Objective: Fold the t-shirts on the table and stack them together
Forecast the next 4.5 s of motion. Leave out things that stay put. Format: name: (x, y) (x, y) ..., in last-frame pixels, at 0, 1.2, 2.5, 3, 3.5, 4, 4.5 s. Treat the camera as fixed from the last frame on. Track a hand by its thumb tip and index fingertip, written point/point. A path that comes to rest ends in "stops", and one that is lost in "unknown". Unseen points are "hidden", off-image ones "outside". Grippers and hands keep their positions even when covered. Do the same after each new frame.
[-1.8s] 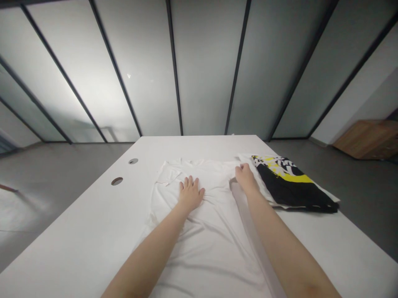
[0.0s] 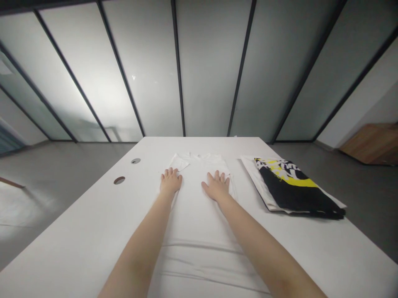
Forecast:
white t-shirt: (198, 201) (199, 182) (199, 187) (199, 190) (197, 191) (197, 191) (199, 196)
left hand: (179, 176)/(177, 170) (194, 184)/(189, 174) (186, 224)/(181, 205) (182, 238)/(179, 211) (172, 256)/(175, 249) (171, 244)/(173, 247) (174, 214)/(176, 217)
right hand: (203, 183)/(209, 174) (204, 181)/(208, 171) (220, 225)/(223, 203) (234, 238)/(227, 212) (231, 251)/(227, 246) (235, 248)/(231, 249) (226, 225)/(222, 225)

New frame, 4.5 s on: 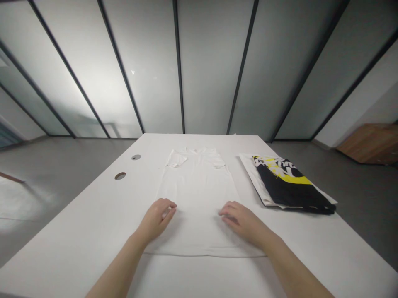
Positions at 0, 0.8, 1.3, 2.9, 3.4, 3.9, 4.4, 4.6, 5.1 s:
white t-shirt: (198, 192) (198, 197) (196, 211) (188, 211) (186, 209) (186, 211) (191, 197) (192, 197) (190, 201)
left hand: (174, 209)/(175, 211) (172, 222)/(172, 204) (190, 215)/(188, 206) unknown
right hand: (223, 219)/(220, 219) (227, 223)/(222, 209) (222, 218)/(221, 218) (206, 295)/(190, 269) outside/(193, 291) (215, 269)/(213, 270) (221, 257)/(217, 258) (216, 260)/(212, 255) (217, 259)/(213, 249)

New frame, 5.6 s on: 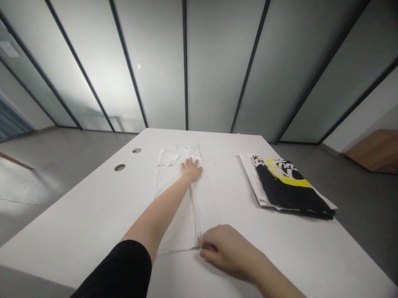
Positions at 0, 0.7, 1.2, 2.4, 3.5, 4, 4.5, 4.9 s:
white t-shirt: (185, 196) (187, 196) (183, 209) (185, 205) (184, 203) (195, 191) (195, 183) (195, 186)
left hand: (201, 168)/(198, 161) (205, 165)/(199, 160) (213, 186)/(208, 173) (217, 243)/(210, 213) (217, 234)/(209, 214) (203, 219)/(203, 208) (210, 218)/(208, 200) (189, 199)/(188, 198)
right hand: (205, 254)/(203, 253) (199, 241)/(192, 234) (205, 232)/(204, 241) (210, 169)/(217, 162) (202, 177)/(205, 168) (203, 165)/(204, 159) (203, 162)/(205, 159) (199, 172)/(204, 166)

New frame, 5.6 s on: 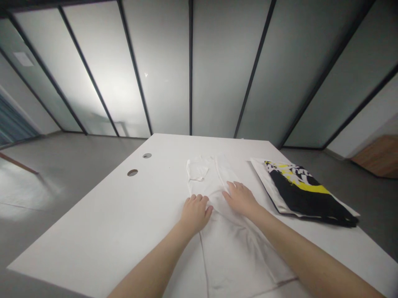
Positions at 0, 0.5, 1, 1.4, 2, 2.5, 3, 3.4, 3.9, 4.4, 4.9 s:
white t-shirt: (219, 207) (214, 199) (207, 194) (214, 206) (221, 207) (206, 195) (209, 198) (210, 200) (211, 199) (209, 198) (210, 208)
left hand: (210, 208)/(207, 204) (197, 198)/(194, 188) (197, 196)/(194, 187) (203, 200)/(202, 191) (193, 198)/(192, 187) (173, 189)/(169, 181) (174, 191)/(170, 187) (153, 185)/(151, 183) (158, 180)/(155, 175) (148, 185)/(153, 181) (148, 189)/(147, 194)
right hand: (224, 192)/(228, 185) (204, 175)/(211, 167) (202, 167)/(201, 163) (216, 197)/(219, 185) (224, 215)/(229, 200) (201, 195)/(204, 181) (216, 199)/(214, 186) (248, 221)/(243, 207) (245, 254)/(241, 244) (254, 244)/(251, 245) (270, 264)/(262, 264)

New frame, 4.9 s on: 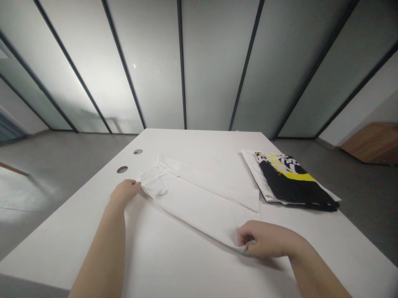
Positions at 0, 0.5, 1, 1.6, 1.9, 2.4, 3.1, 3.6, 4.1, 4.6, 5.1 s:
white t-shirt: (199, 201) (201, 194) (202, 194) (202, 191) (202, 191) (201, 183) (200, 184) (200, 184) (200, 185) (196, 181) (197, 181)
left hand: (138, 186)/(137, 190) (151, 177)/(153, 169) (158, 178)/(158, 176) (162, 174)/(163, 170) (175, 179)/(172, 178) (175, 186)/(170, 173) (142, 172)/(142, 174) (144, 171)/(145, 171) (184, 182)/(173, 174) (174, 178)/(167, 168) (186, 188)/(186, 186)
right hand: (254, 250)/(247, 251) (248, 214)/(248, 215) (248, 210)/(251, 217) (252, 207)/(253, 208) (246, 200)/(243, 197) (236, 212)/(232, 212) (247, 215)/(243, 216) (247, 215)/(243, 216) (231, 211)/(227, 202) (240, 201)/(234, 195) (241, 194)/(239, 196)

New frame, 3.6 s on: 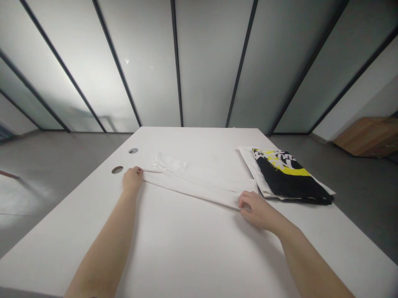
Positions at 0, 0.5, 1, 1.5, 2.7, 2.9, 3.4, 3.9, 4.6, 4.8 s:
white t-shirt: (198, 182) (198, 183) (194, 179) (195, 180) (196, 180) (196, 180) (196, 193) (197, 194) (197, 192) (197, 191)
left hand: (140, 171)/(141, 170) (181, 181)/(170, 173) (172, 177)/(164, 167) (184, 187)/(184, 184) (180, 184)/(177, 188) (181, 182)/(179, 181) (176, 174)/(170, 168) (185, 167)/(177, 163) (195, 161)/(187, 154) (198, 164)/(189, 159)
right hand: (245, 211)/(242, 212) (230, 208)/(225, 199) (238, 198)/(232, 192) (239, 191)/(237, 193) (228, 201)/(227, 191) (227, 201)/(226, 191) (221, 219)/(229, 230) (221, 220)/(215, 217) (212, 225)/(206, 225) (211, 239)/(206, 238)

